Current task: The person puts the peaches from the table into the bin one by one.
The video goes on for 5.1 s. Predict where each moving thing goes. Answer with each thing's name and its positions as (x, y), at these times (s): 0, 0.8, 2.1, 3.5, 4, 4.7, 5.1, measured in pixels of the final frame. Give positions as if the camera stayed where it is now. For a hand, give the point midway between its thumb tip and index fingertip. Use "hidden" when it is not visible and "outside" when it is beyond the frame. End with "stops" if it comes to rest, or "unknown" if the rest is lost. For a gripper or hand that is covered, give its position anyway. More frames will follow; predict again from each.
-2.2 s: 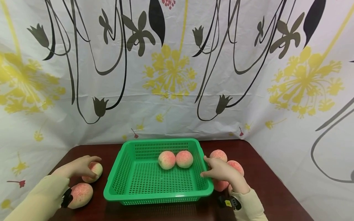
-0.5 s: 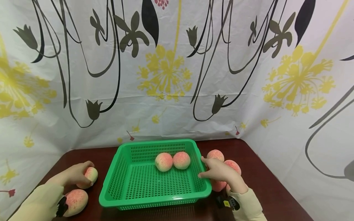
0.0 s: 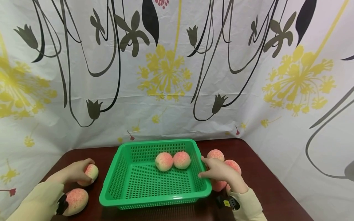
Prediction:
pink and yellow peach: (88, 175) (82, 157) (118, 138) (145, 157) (147, 161) stops
left hand: (96, 172) (90, 155) (126, 139) (153, 159) (155, 161) stops

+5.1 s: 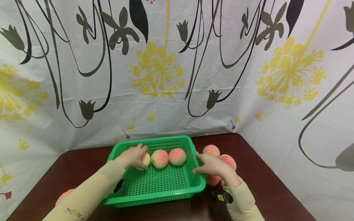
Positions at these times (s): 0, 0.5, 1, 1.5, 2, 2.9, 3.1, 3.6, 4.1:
left hand: (151, 161) (152, 160) (152, 157) (132, 149) (90, 170) (79, 198) (79, 199) (78, 200) (75, 195)

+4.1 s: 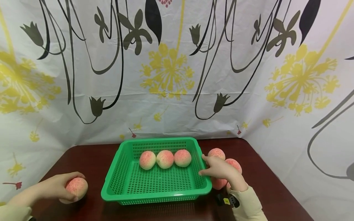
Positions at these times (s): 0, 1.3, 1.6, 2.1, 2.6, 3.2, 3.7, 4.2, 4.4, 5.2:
large pink and yellow peach: (75, 190) (84, 170) (93, 165) (112, 158) (130, 159) (133, 164) (132, 168) stops
left hand: (83, 189) (94, 168) (103, 164) (122, 158) (140, 161) (141, 165) (138, 170) stops

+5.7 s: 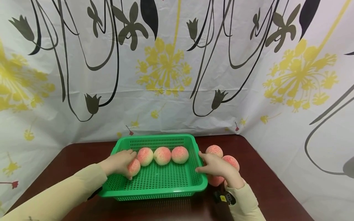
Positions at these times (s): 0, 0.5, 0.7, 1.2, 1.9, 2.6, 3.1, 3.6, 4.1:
left hand: (138, 166) (139, 168) (139, 169) (139, 170) (132, 154) (110, 154) (113, 160) stops
right hand: (200, 161) (200, 161) (200, 161) (200, 161) (200, 161) (199, 161) (199, 161) (199, 160) (204, 153)

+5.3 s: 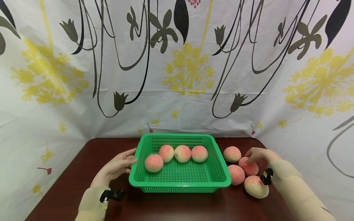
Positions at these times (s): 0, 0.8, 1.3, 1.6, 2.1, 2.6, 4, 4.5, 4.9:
deep pink peach: hidden (250, 166) (252, 164) (253, 161) (251, 157) (242, 150) (209, 155) (197, 157) (190, 160)

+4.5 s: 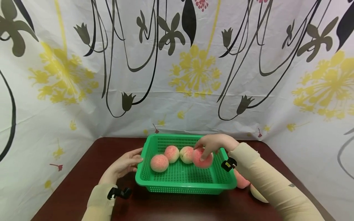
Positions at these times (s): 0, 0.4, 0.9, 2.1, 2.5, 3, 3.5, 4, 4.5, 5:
deep pink peach: (202, 158) (196, 161) (190, 162) (180, 169) (176, 170) (171, 173) (165, 175) (162, 176) stops
right hand: (199, 155) (193, 158) (187, 160) (179, 165) (174, 168) (170, 170) (165, 171) (161, 173) stops

